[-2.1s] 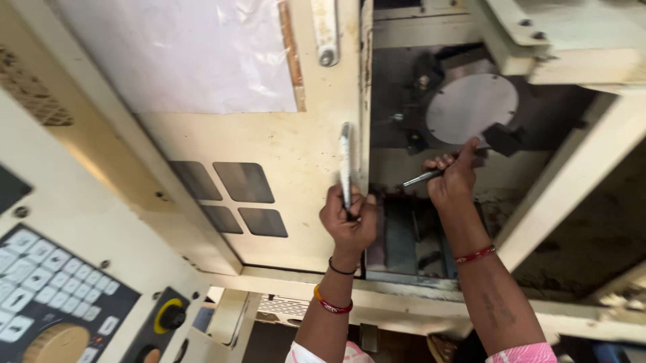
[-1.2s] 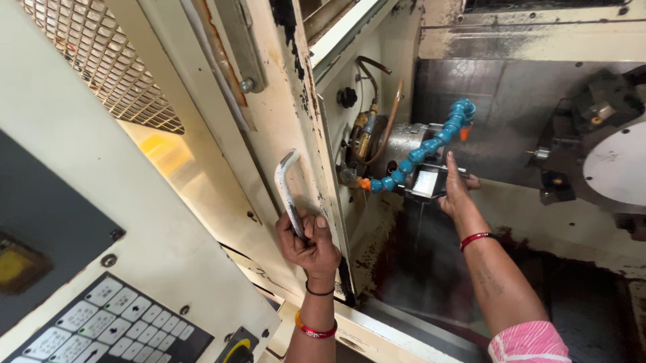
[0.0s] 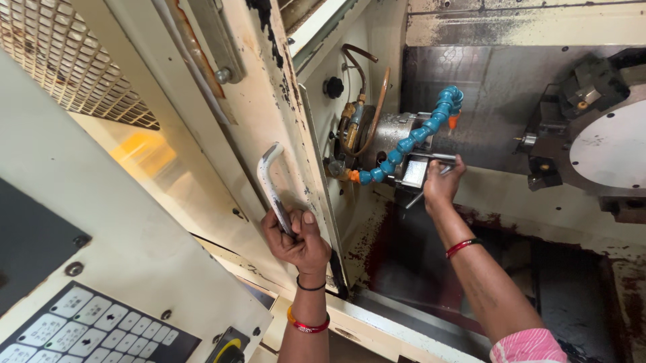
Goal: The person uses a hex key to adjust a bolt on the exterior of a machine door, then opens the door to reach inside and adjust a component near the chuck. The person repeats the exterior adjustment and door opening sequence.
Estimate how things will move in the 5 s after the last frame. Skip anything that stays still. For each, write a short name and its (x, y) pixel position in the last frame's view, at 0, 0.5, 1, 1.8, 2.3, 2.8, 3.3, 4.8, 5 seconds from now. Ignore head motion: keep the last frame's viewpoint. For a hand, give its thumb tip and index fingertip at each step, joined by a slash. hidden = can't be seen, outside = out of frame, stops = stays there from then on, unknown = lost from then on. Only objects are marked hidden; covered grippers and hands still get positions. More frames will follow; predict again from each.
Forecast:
cream sliding machine door with six windows: (220, 126) (211, 129) (220, 133) (284, 141) (303, 138) (386, 148) (399, 166) (386, 171) (387, 170)
steel rod blank: (435, 156) (435, 157) (435, 158) (377, 184) hidden hidden hidden hidden hidden
machined steel rod: (426, 189) (424, 204) (434, 210) hidden hidden hidden outside outside outside
left hand: (307, 214)/(283, 207) (305, 219)/(279, 210) (308, 218)/(282, 209) (358, 220)/(351, 216) (516, 269)/(499, 264) outside outside outside outside
right hand: (434, 164)/(458, 156) (423, 181)/(453, 158) (429, 182)/(456, 158) outside outside outside outside outside outside

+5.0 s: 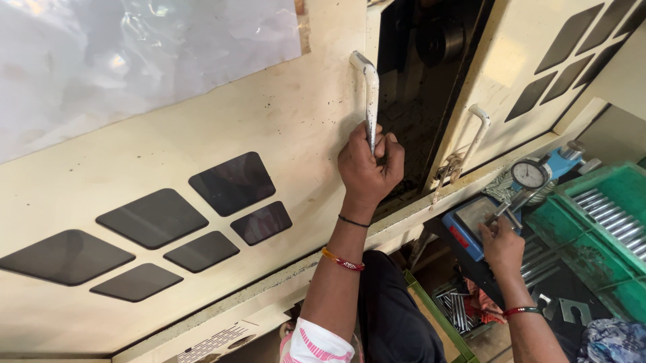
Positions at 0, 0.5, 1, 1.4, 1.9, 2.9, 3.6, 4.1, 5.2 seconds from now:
machined steel rod: (499, 212) (500, 210) (500, 209) (499, 209) (501, 207) (361, 253) (266, 307) stops
notched metal snap gauge: (545, 306) (545, 306) (545, 306) (545, 306) (545, 306) (545, 306) (545, 306) (524, 306) (526, 320)
left hand: (389, 134)/(378, 126) (388, 135)/(378, 126) (389, 135)/(378, 127) (389, 135)/(378, 126) (391, 140)/(378, 124) (362, 244)/(372, 244) (250, 307)/(258, 304) (250, 306)/(258, 308) (256, 304)/(263, 308)
right hand: (481, 226)/(491, 216) (483, 221)/(492, 213) (486, 217)/(493, 210) (485, 216)/(493, 209) (486, 216)/(494, 211) (500, 263)/(527, 253) (518, 298)/(551, 284) (503, 309)/(528, 283) (506, 317)/(527, 296)

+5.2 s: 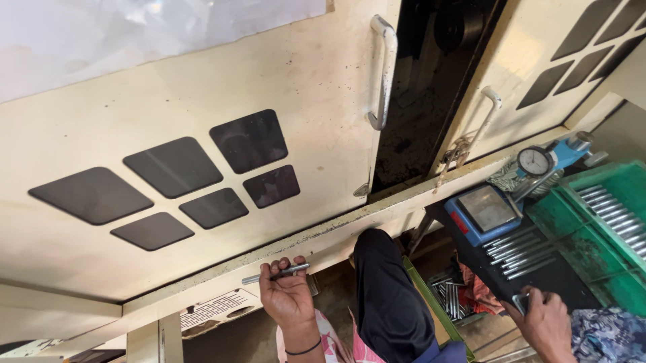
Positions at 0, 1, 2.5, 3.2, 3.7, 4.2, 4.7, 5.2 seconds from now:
machined steel rod: (276, 273) (339, 286) (302, 286) (323, 280) (350, 278) (356, 280) (362, 298) (368, 300)
notched metal snap gauge: (523, 304) hidden (337, 276) (355, 289) (363, 294) (366, 295) (369, 303) (371, 306)
left hand: (262, 268)/(269, 272) (352, 288)/(337, 270) (331, 282)/(322, 280) (329, 287)/(319, 268) (347, 290)/(341, 278) (351, 292)/(345, 277) (381, 315)/(356, 307) (392, 324)/(366, 306)
right hand: (503, 304)/(526, 285) (353, 245)/(339, 255) (367, 242)/(361, 249) (363, 248)/(360, 267) (368, 251)/(357, 270) (367, 251)/(359, 272) (369, 261)/(364, 285) (367, 266)/(365, 291)

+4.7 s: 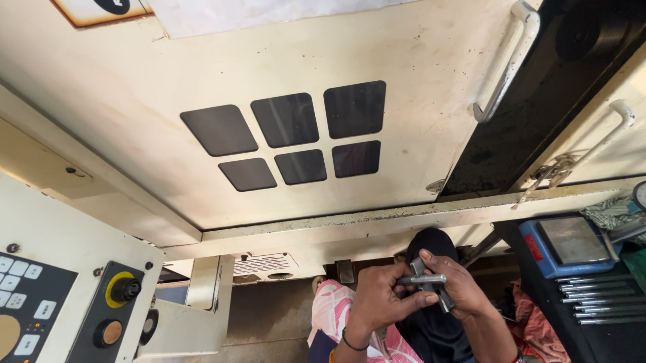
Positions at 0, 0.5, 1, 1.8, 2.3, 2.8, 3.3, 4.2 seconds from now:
machined steel rod: (419, 280) (426, 284) (394, 271) (430, 272) (391, 278) (372, 265) (403, 255) (423, 261)
notched metal snap gauge: (430, 283) (436, 284) (451, 276) (441, 280) (465, 278) outside outside outside
flat metal snap gauge: hidden hidden hidden hidden hidden hidden (466, 257) (424, 264)
left hand: (437, 300)/(409, 287) (446, 312)/(420, 290) (406, 283)/(387, 276) (423, 280)/(422, 269) (417, 273)/(390, 290) (397, 260)/(371, 277) (406, 263)/(404, 250) (410, 273)/(407, 266)
right hand: (429, 252)/(417, 274) (427, 256)/(418, 279) (446, 243)/(443, 264) (437, 247)/(428, 265) (467, 262)/(467, 286) outside/(625, 352) (469, 254)/(459, 253) (435, 245)/(426, 260)

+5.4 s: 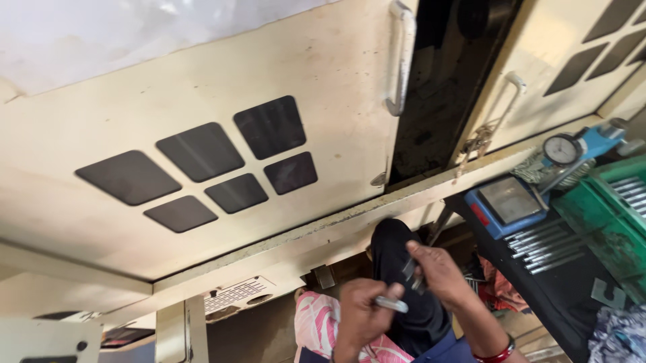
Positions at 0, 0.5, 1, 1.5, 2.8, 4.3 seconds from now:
machined steel rod: (389, 302) (350, 283) (393, 258) (491, 225) (519, 198) (528, 192)
flat metal snap gauge: (415, 273) (568, 296) (583, 295) stops
left hand: (403, 288)/(380, 306) (364, 270)/(345, 294) (403, 283)/(387, 257) (418, 128)/(378, 92) (434, 79)/(419, 93) (432, 83)/(419, 95)
right hand: (414, 243)/(415, 266) (554, 267)/(543, 263) (382, 281)/(376, 260) (485, 224)/(477, 222) (499, 208)/(509, 204) (507, 201)/(517, 197)

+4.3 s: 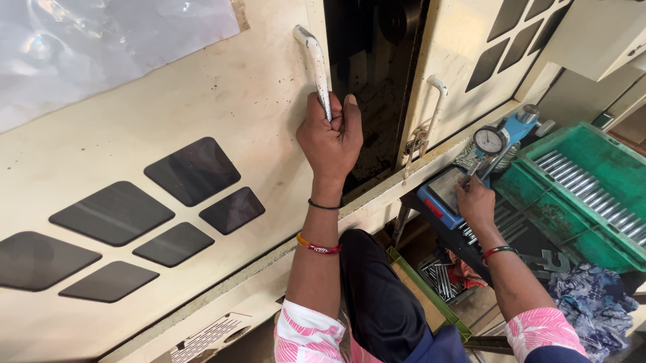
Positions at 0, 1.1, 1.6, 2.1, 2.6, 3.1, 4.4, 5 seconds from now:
cream sliding machine door with six windows: (66, 166) (68, 169) (72, 166) (73, 167) (81, 167) (72, 167) (66, 168) (62, 173)
machined steel rod: (471, 173) (524, 172) (619, 192) (609, 200) hidden hidden hidden hidden
right hand: (455, 186)/(463, 180) (515, 170)/(525, 168) (590, 187)/(606, 197) (578, 186)/(614, 203) (589, 177)/(599, 185) (569, 184)/(583, 196) (497, 246)/(528, 229) (506, 235)/(517, 246)

